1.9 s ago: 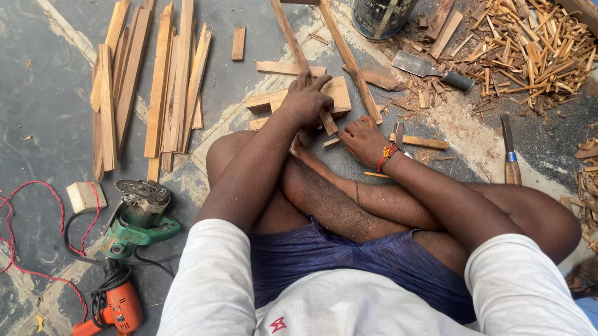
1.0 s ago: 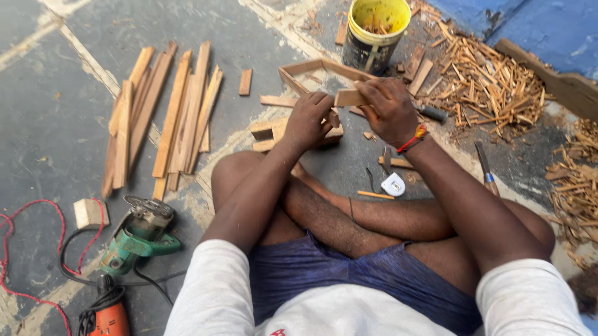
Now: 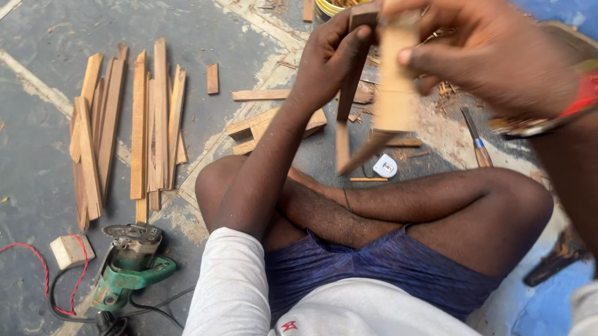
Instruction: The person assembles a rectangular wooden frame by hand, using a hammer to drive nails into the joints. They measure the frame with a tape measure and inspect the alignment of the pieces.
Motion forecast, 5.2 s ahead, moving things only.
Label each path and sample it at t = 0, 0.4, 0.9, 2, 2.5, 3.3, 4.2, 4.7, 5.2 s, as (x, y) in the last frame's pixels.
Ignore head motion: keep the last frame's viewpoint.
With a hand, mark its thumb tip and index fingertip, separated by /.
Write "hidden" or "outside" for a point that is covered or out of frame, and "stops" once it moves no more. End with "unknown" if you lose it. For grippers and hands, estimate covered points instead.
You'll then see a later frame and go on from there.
rectangular wooden frame: (353, 98) (348, 122) (389, 117) (378, 117) (376, 131) (370, 118) (352, 108) (396, 89) (415, 84)
short wooden strip: (397, 75) (381, 76) (425, 90) (378, 81) (391, 97) (366, 73) (356, 69) (364, 63) (378, 58)
left hand: (367, 34)/(379, 24) (363, 66)/(373, 27) (424, 137)/(421, 38) (346, 90)/(386, 61) (408, 106)/(435, 76) (404, 84)/(424, 62) (418, 87)/(419, 68) (431, 75)/(436, 58) (434, 69)/(433, 56)
right hand: (402, 59)/(396, 41) (397, 95)/(389, 69) (396, 89)/(409, 63) (408, 99)/(413, 68) (391, 95)/(405, 69) (411, 97)/(407, 67) (409, 101)/(407, 74) (374, 137)/(375, 136) (357, 169)/(360, 169)

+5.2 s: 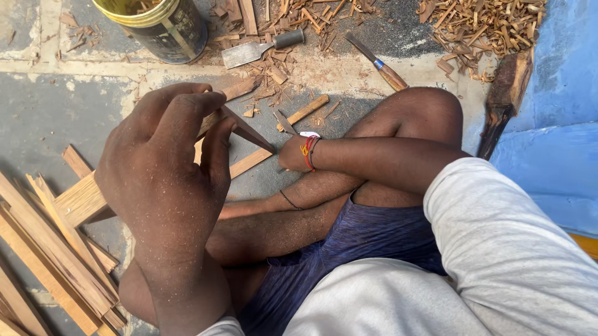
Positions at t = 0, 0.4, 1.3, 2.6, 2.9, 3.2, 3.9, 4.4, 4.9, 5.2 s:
rectangular wooden frame: (220, 149) (218, 152) (216, 114) (203, 171) (194, 197) (193, 211) (202, 186) (204, 179) (194, 178) (197, 179)
short wooden strip: (140, 163) (136, 164) (146, 123) (150, 155) (148, 169) (156, 173) (172, 154) (168, 143) (158, 145) (161, 148)
small nail: hidden hidden hidden (290, 49) (236, 75) (228, 112) hidden hidden hidden hidden
left hand: (233, 114)/(214, 106) (231, 115)/(218, 108) (242, 103)/(224, 85) (230, 115)/(230, 101) (223, 121)/(214, 92) (229, 131)/(224, 120) (225, 128)/(231, 116) (223, 104)/(227, 91) (213, 96)/(207, 73) (215, 98)/(209, 76)
right hand: (292, 164)/(295, 160) (308, 100)/(314, 98) (346, 74)/(352, 65) (292, 44)/(294, 40) (256, 79)/(248, 81) (233, 108)/(229, 81) (239, 120)/(222, 85) (251, 121)/(230, 87) (241, 136)/(227, 92) (243, 135)/(229, 94)

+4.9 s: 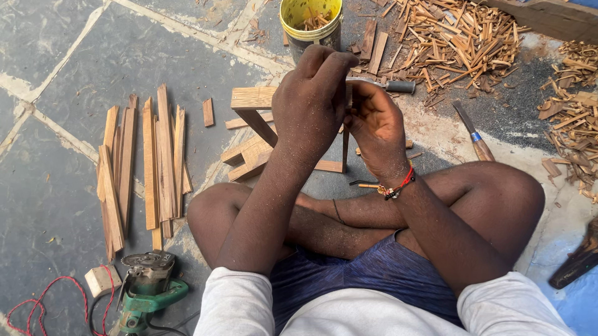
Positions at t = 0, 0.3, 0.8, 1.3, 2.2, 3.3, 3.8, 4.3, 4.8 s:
left hand: (342, 81)/(350, 61) (342, 82)/(350, 64) (345, 84)/(352, 65) (352, 96)/(351, 91) (352, 88)/(350, 85) (352, 86)/(350, 84) (352, 85)/(350, 85) (351, 87)/(350, 89) (349, 92)/(350, 87)
right hand: (343, 117)/(348, 86) (347, 116)/(349, 87) (349, 115)/(351, 87) (355, 117)/(355, 88) (353, 117)/(353, 86) (352, 118)/(352, 84) (351, 117)/(350, 85) (389, 142)/(384, 134) (390, 157)/(387, 150)

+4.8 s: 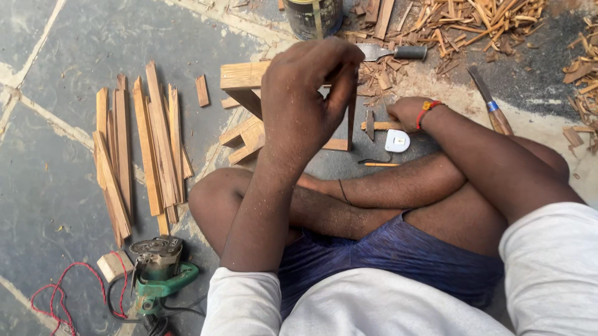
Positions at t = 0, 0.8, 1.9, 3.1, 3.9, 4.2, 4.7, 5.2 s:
rectangular wooden frame: (297, 110) (303, 120) (295, 123) (311, 138) (316, 147) (328, 140) (325, 129) (325, 123)
short wooden strip: (285, 74) (295, 80) (287, 82) (294, 98) (301, 112) (327, 96) (307, 91) (305, 90)
wooden-handled hammer: (383, 126) (487, 18) (429, 57) outside outside hidden (448, 147) (419, 79)
left hand: (353, 63)/(353, 57) (364, 70)/(334, 23) (364, 72)/(335, 36) (348, 82)/(351, 37) (355, 108)/(365, 75) (370, 107)/(370, 61) (361, 96)/(356, 59) (364, 96)/(354, 65)
right hand: (398, 129)/(395, 121) (477, 44)/(480, 16) (468, 79)/(468, 38) (356, 124)/(363, 86) (363, 99)/(356, 80) (370, 102)/(364, 92) (361, 105)/(364, 78) (359, 105)/(360, 77)

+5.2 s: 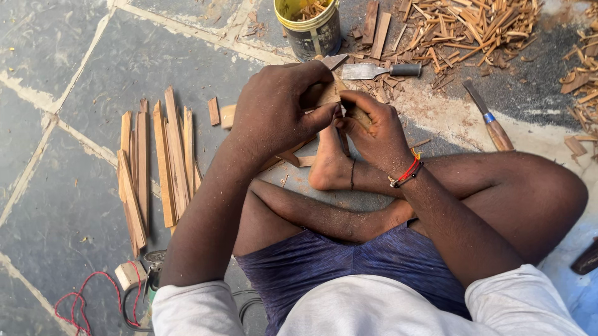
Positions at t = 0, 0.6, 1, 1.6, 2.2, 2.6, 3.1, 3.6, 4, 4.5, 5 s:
rectangular wooden frame: (304, 135) (307, 126) (304, 128) (299, 135) (284, 135) (285, 136) (287, 134) (289, 134) (288, 135) (297, 137) (289, 143)
short wooden strip: (280, 105) (288, 103) (286, 103) (282, 107) (280, 112) (281, 114) (283, 113) (286, 113) (284, 113) (291, 112) (281, 114)
wooden-handled hammer: (342, 91) (348, 88) (346, 87) (349, 91) (408, 68) (466, 21) (382, 83) (469, 19) outside (404, 84) (595, 1)
left hand: (333, 111)/(325, 83) (342, 108)/(330, 78) (341, 106)/(329, 78) (337, 109)/(323, 79) (336, 112)/(320, 89) (333, 112)/(320, 87) (339, 115)/(323, 88) (337, 115)/(321, 91) (340, 115)/(323, 89) (330, 116)/(318, 75) (334, 106)/(309, 64)
right hand: (338, 120)/(339, 95) (337, 120)/(343, 93) (337, 120)/(342, 92) (349, 121)/(346, 95) (430, 103)/(435, 56) (424, 89)/(428, 41) (418, 100)/(416, 57) (439, 89)/(437, 45) (442, 104)/(436, 69) (451, 102)/(444, 67) (464, 95)/(446, 53)

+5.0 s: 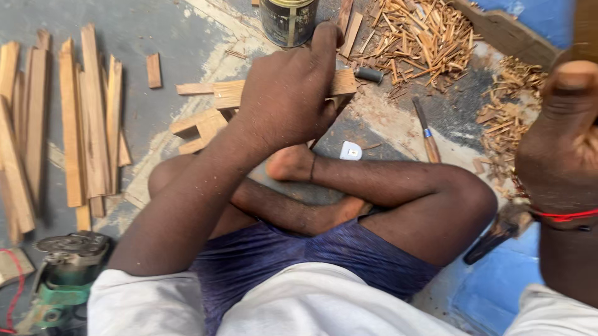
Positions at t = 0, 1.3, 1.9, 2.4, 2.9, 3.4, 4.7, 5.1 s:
rectangular wooden frame: (290, 121) (312, 112) (306, 80) (300, 49) outside (296, 69) (312, 84) (337, 74)
short wooden strip: (285, 89) (297, 47) (230, 45) (166, 42) (158, 70) (201, 85) (217, 80) (232, 57)
wooden-handled hammer: (585, 37) (408, 131) (405, 126) (375, 117) (327, 140) (335, 139) stops
left hand: (340, 90)/(330, 40) (328, 38)/(332, 30) unknown
right hand: (467, 96)/(463, 57) (411, 142)/(406, 130) (409, 138)/(407, 134) (380, 125)/(379, 121) (340, 150)/(336, 153) (385, 67)/(380, 70) (383, 94)/(388, 80) (411, 74)/(413, 71)

